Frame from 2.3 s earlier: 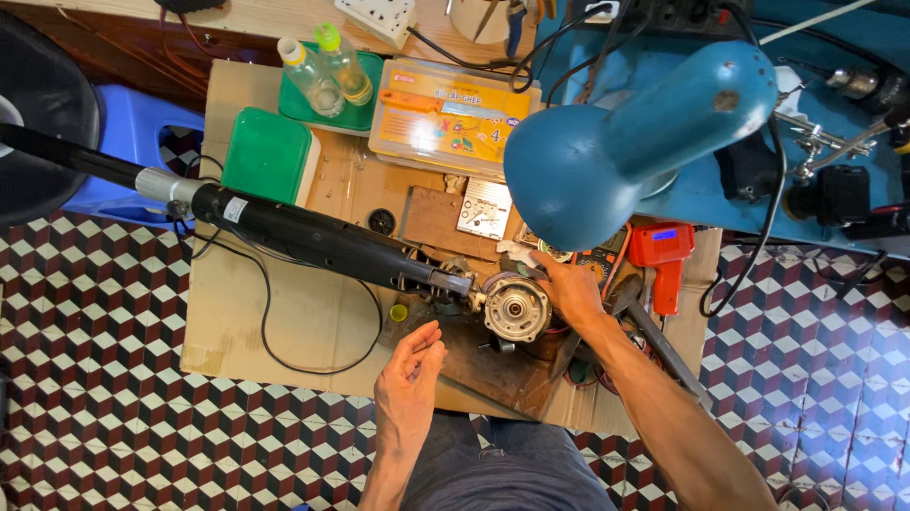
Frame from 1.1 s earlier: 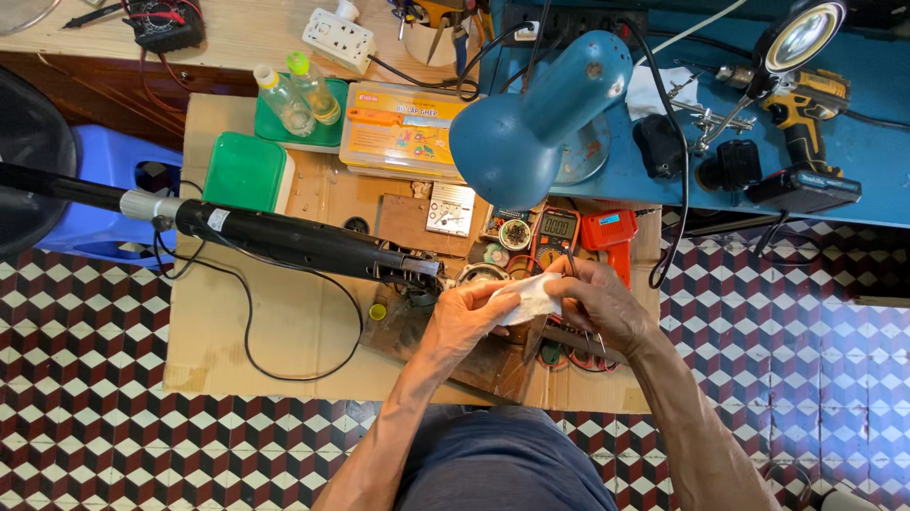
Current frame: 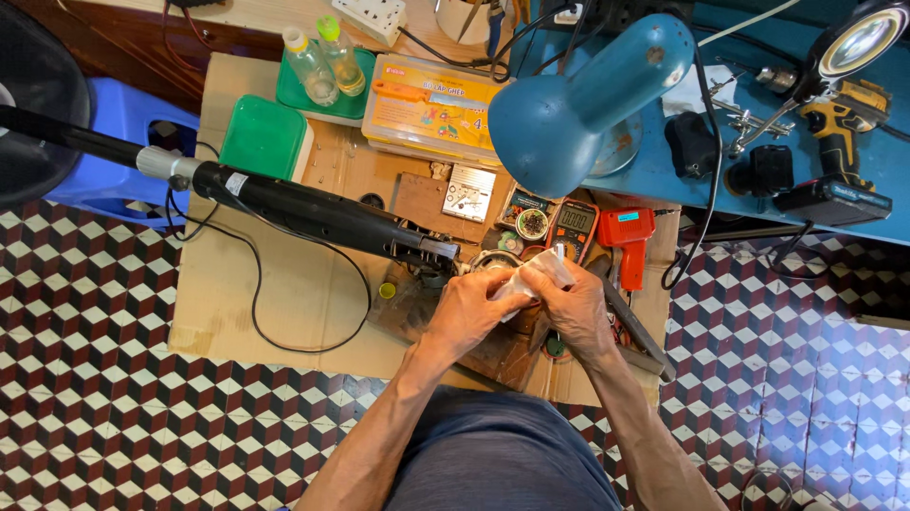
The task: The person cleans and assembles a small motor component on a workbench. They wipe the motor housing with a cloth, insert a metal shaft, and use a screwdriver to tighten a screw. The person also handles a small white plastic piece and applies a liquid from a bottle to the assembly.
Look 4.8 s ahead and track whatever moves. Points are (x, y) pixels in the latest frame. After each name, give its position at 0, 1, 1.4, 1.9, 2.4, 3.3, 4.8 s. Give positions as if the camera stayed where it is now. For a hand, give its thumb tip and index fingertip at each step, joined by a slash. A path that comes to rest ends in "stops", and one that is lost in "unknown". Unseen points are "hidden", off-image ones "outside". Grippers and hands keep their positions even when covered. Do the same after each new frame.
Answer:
white tissue wad: (526, 280) (516, 308) (494, 290) (492, 280) (468, 278) (487, 278) (502, 271)
torn white tissue piece: hidden (632, 216) (659, 136) (665, 151) (667, 129) stops
long metal tweezers: hidden hidden hidden hidden hidden (575, 306) (572, 285)
left hand: (529, 298)/(522, 279) (523, 287)/(524, 288) (493, 276)/(500, 273) (484, 268)/(489, 258) (459, 267)/(463, 262) (477, 269)/(482, 261) (477, 267)/(494, 264)
right hand: (529, 272)/(523, 274) (624, 214)/(623, 221) (651, 192)/(682, 169) (653, 175)/(665, 161) (641, 175)/(655, 138) (621, 255)/(591, 276) (562, 286)/(567, 273)

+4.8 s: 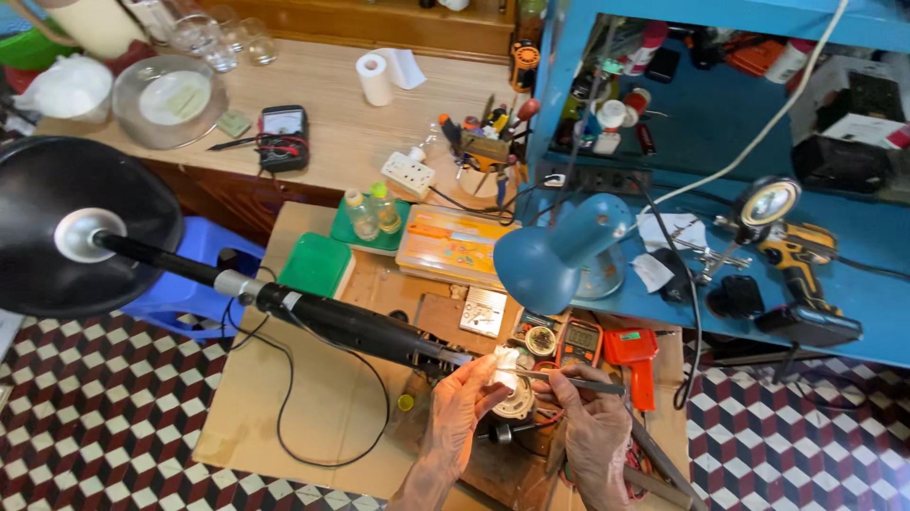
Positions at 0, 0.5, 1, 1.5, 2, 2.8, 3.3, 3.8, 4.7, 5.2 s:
white tissue wad: (508, 366) (438, 330) (432, 302) (378, 264) (433, 294) (445, 292) (406, 278) (400, 279) (500, 357) (481, 371)
long metal tweezers: (569, 379) (503, 339) (495, 331) (447, 282) (472, 308) (481, 312) (465, 293) (459, 294) (547, 392) (527, 391)
clear bottle with yellow collar and white tip: (361, 216) (361, 216) (346, 208) (360, 260) (390, 295) (396, 292) (392, 276) (316, 222) (351, 200) (340, 200)
left hand: (486, 361)/(500, 361) (371, 252)/(340, 236) (364, 220)/(346, 202) (371, 280)/(362, 233) (380, 303)/(382, 253) (383, 298)/(387, 251) (379, 290)/(376, 243) (339, 232)/(318, 222) (359, 216)/(336, 190) (417, 361)/(423, 348)
right hand: (560, 379)/(564, 369) (493, 337)/(499, 327) (485, 323)/(492, 321) (436, 280)/(445, 273) (443, 306)/(452, 298) (455, 306)/(463, 297) (445, 290)/(454, 283) (452, 289)/(459, 286) (540, 379)/(549, 379) (514, 382)/(519, 383)

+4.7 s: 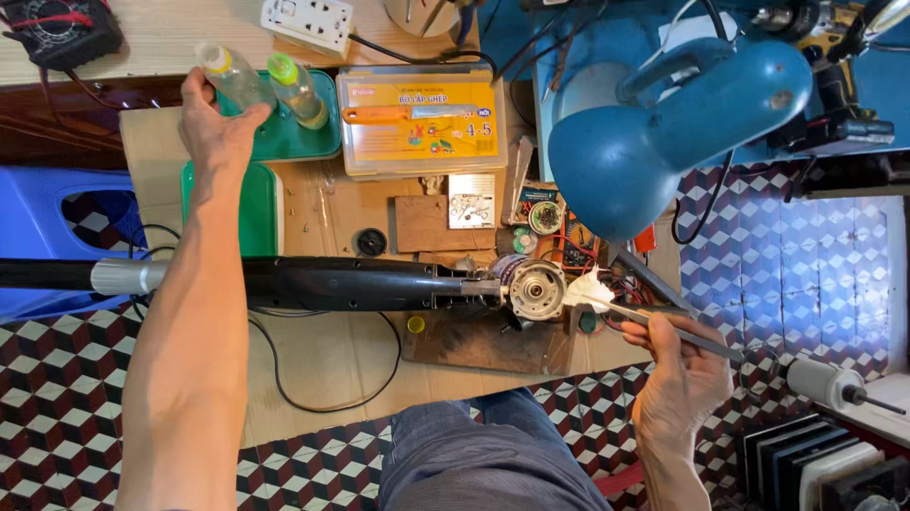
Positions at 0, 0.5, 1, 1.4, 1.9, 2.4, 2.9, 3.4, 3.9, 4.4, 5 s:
white tissue wad: (587, 292) (550, 300) (558, 313) (560, 316) (566, 315) (562, 311) stops
long metal tweezers: (671, 331) (613, 310) (604, 313) (596, 322) (601, 329) (599, 318) (592, 317) (590, 311) (586, 310) (595, 318) (590, 311)
clear bottle with yellow collar and white tip: (236, 81) (259, 134) stops
left hand: (261, 104)/(194, 65) (498, 337)/(493, 315) (539, 339)/(532, 311) (549, 330)/(546, 302) (545, 308)/(543, 298) (544, 306)/(536, 302) (547, 317)/(532, 289) (544, 306)/(534, 287) (546, 305)/(538, 292) stops
right hand: (658, 316)/(666, 312) (595, 305)/(598, 301) (587, 310)/(590, 306) (579, 318)/(585, 311) (587, 328)/(591, 317) (590, 319)/(594, 310) (577, 320)/(582, 310) (576, 311)/(577, 303) (572, 313)/(574, 303) (584, 317)/(586, 309) (577, 314)/(577, 306)

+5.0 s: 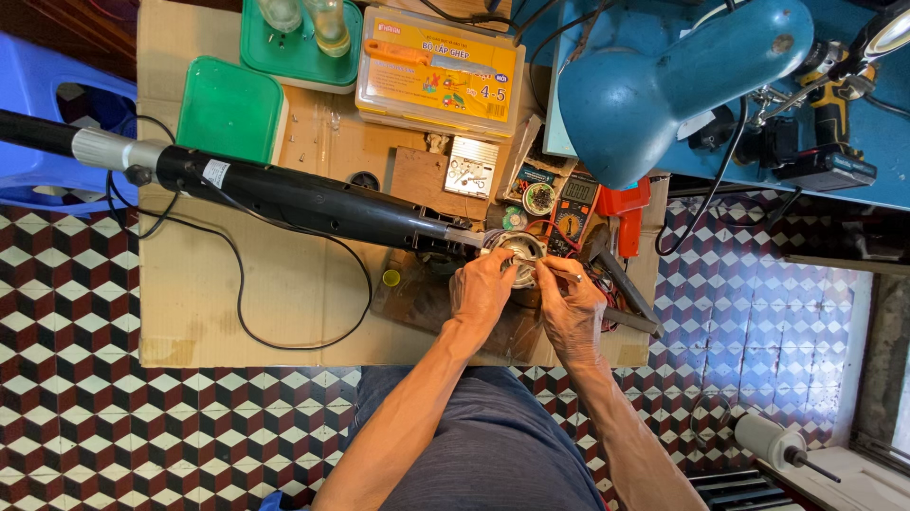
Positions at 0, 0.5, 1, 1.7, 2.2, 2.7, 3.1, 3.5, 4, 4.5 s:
long metal tweezers: (552, 268) (551, 264) (547, 274) (548, 279) (558, 270) (543, 280) (548, 273) (551, 261) (554, 247) (557, 234)
left hand: (515, 266)/(508, 253) (515, 263)/(509, 253) (512, 265)/(511, 256) (514, 266)/(507, 253) (516, 265)/(509, 251) (516, 264)/(510, 252) (517, 262)/(510, 251) (527, 271)/(514, 243) (522, 277)/(506, 213) (526, 273)/(506, 211)
right hand: (539, 269)/(541, 261) (538, 264)/(541, 258) (533, 272)/(536, 263) (539, 280)/(543, 268) (546, 271)/(548, 260) (534, 279)/(536, 268) (542, 278)/(541, 264) (554, 270)/(552, 261) (558, 247)/(568, 245) (551, 247)/(553, 257)

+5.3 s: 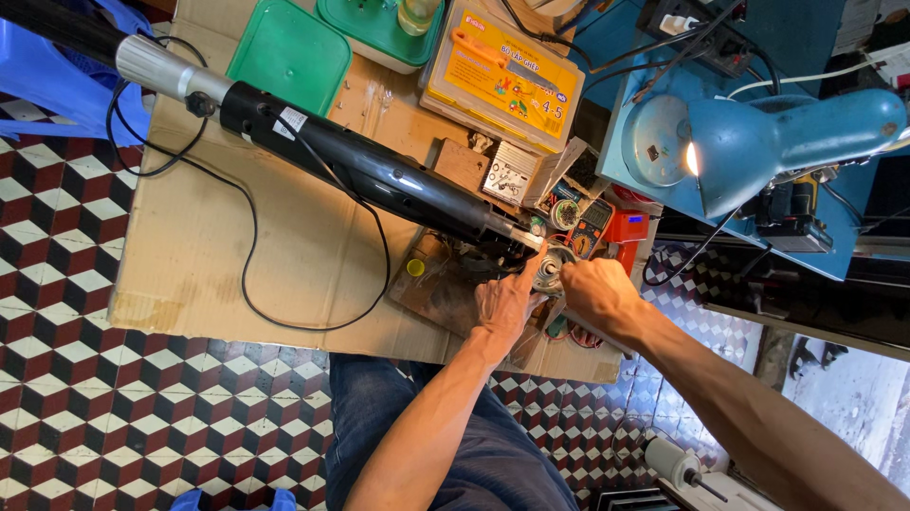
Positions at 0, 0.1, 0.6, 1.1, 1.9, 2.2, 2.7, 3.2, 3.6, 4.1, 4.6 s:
white tissue wad: hidden hidden hidden hidden (553, 285) (573, 294) (558, 292) (541, 276) (557, 280) (572, 264) (553, 251)
long metal tweezers: hidden hidden hidden hidden (573, 297) (584, 315) (577, 333) (551, 290) (568, 298) (574, 286) (560, 273)
left hand: (543, 297)/(543, 241) (544, 299)/(543, 242) (542, 296)/(541, 244) (537, 299)/(536, 243) (531, 299)/(530, 240) (522, 301)/(525, 249) (527, 311)/(521, 308) (512, 292)/(501, 294) (538, 307)/(531, 283) (460, 163)/(454, 159) (444, 178)/(433, 169)
right hand: (578, 277)/(587, 291) (578, 277)/(583, 297) (569, 286)/(573, 276) (563, 279)/(567, 283) (569, 297)/(562, 296) (588, 308)/(571, 317) (573, 306)/(554, 314) (558, 285)/(550, 302) (573, 301)/(558, 308) (576, 281)/(561, 288) (563, 271)/(547, 276)

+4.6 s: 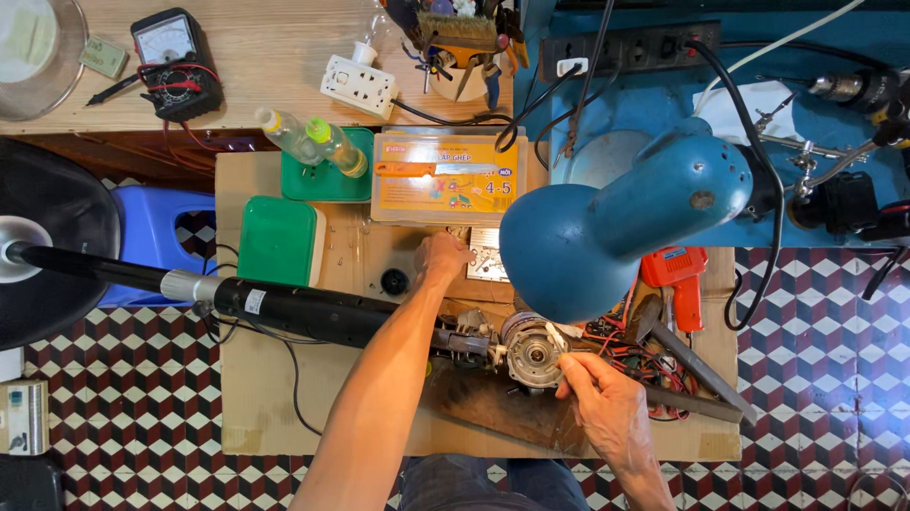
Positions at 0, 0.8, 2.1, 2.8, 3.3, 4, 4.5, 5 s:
white tissue wad: (556, 336) (558, 337) (601, 415) (601, 418) (605, 423) (608, 423) (604, 433) (603, 437)
long metal tweezers: (569, 362) (568, 363) (649, 435) (651, 430) (649, 420) (650, 450) (651, 457) (645, 444)
left hand: (473, 257)/(464, 250) (475, 258)/(471, 258) (590, 421)/(586, 409) (587, 425)/(582, 410) (598, 431)/(592, 418) (590, 433)/(581, 412) (589, 436)/(575, 412) (595, 445)/(581, 393)
right hand: (567, 362)/(556, 367) (572, 362)/(558, 367) (615, 414)/(605, 409) (615, 429)/(611, 420) (620, 432)/(613, 427) (626, 424)/(621, 421) (627, 443)/(605, 420) (614, 437)/(609, 425)

